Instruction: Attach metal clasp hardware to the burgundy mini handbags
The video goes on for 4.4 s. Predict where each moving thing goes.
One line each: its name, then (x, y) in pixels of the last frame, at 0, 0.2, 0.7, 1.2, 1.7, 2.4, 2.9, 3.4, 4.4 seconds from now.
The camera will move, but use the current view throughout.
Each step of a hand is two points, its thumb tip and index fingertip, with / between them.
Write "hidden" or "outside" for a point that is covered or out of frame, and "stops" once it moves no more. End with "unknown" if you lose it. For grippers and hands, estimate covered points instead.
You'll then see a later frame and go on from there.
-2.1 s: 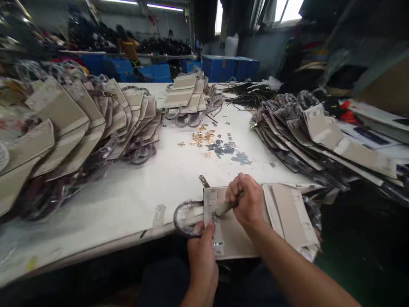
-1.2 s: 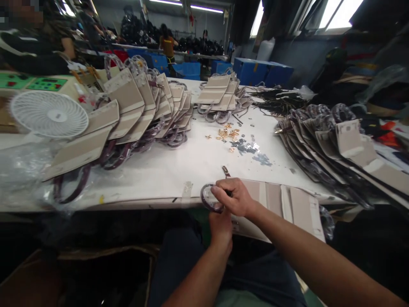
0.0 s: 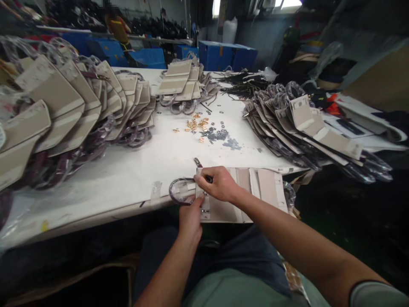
beige-lined handbag panel with burgundy handles: (242, 195) (235, 198) (229, 194) (234, 195) (236, 193) (235, 195) (237, 196) (236, 197) (228, 195)
left hand: (206, 195)/(204, 195) (206, 194)/(204, 193) (193, 196)/(194, 202) (194, 192)/(194, 199) (197, 192)/(194, 196) (194, 194)/(194, 201) (199, 195)/(197, 198) (199, 195)/(197, 200) (194, 195)/(197, 201)
right hand: (197, 178)/(208, 188) (202, 185)/(210, 187) (200, 184)/(208, 186) (202, 182)/(208, 184) (204, 180)/(210, 183) (203, 182)/(209, 184) (205, 181)/(210, 182) (205, 179)/(212, 184) (202, 178)/(212, 184)

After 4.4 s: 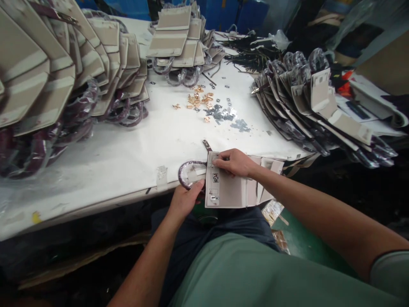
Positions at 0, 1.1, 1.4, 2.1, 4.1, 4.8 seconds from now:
left hand: (206, 181)/(206, 187) (206, 181)/(206, 186) (206, 182)/(206, 187) (205, 183)/(203, 190) (220, 211)/(221, 183) (212, 162)/(211, 149)
right hand: (214, 164)/(224, 170) (217, 165)/(225, 171) (216, 166)/(225, 172) (220, 161)/(223, 166) (222, 161)/(219, 162) (225, 162)/(221, 157)

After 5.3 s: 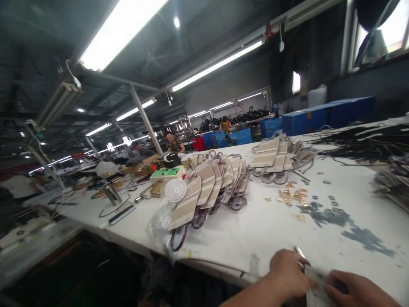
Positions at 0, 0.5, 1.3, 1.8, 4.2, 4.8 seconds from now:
beige-lined handbag panel with burgundy handles: (332, 294) (318, 291) outside outside (312, 300) outside
hand tool with grey handle: (342, 287) (326, 277) (319, 263) (309, 259) hidden (321, 276)
left hand: (320, 294)/(314, 271) (313, 282)/(299, 262) (296, 255)/(295, 248) (297, 255)/(295, 247) (300, 278)/(294, 273) (296, 269)/(293, 269)
right hand: (324, 285)/(334, 296) (317, 282)/(319, 288) (314, 266)/(311, 265) (308, 262)/(307, 262) unknown

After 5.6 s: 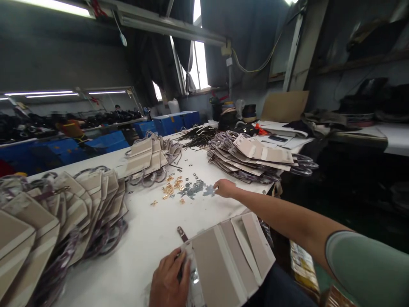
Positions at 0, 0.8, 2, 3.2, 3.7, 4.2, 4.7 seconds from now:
beige-lined handbag panel with burgundy handles: (229, 260) (229, 265) (234, 273) (231, 272) (230, 272) (229, 272) (228, 266)
left hand: (186, 262)/(187, 252) (188, 262)/(188, 253) (188, 269)/(188, 258) (189, 265)/(188, 255) (189, 263)/(188, 254) (185, 258)/(179, 246) (197, 238)/(188, 256)
right hand: (215, 195)/(213, 191) (221, 193)/(220, 193) (193, 256)/(188, 259) (195, 254)/(191, 256) (193, 253)/(189, 254) (193, 251)/(193, 248) (193, 250)/(195, 245)

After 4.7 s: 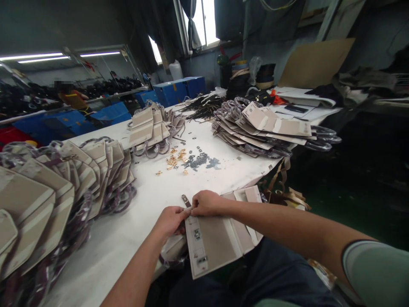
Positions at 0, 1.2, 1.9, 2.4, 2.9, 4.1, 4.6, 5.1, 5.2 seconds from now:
beige-lined handbag panel with burgundy handles: (225, 229) (217, 231) (219, 232) (217, 236) (218, 234) hidden hidden outside (186, 277)
hand tool with grey handle: hidden (193, 203) (179, 207) (181, 209) (170, 207) hidden hidden (267, 218) (288, 220)
small silver backing plate: hidden (193, 214) (191, 215) hidden hidden hidden hidden (155, 156) (143, 158)
left hand: (196, 206)/(188, 219) (191, 211)/(189, 219) stops
right hand: (193, 214)/(195, 211) (201, 178)/(203, 190) (173, 190)/(186, 204) (170, 198)/(182, 210) (157, 212)/(169, 219) unknown

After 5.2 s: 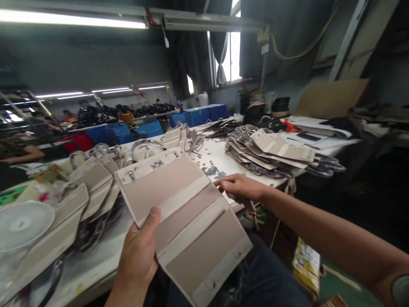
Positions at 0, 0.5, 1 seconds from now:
beige-lined handbag panel with burgundy handles: (184, 220) (208, 193) (263, 162)
hand tool with grey handle: (247, 201) (252, 188) (303, 156)
small silver backing plate: (174, 155) (202, 145) (251, 126)
left hand: (160, 206)/(154, 197) (189, 183)/(181, 181) (239, 149)/(233, 146)
right hand: (220, 185)/(214, 190) (242, 195)/(231, 192) (292, 158)/(287, 163)

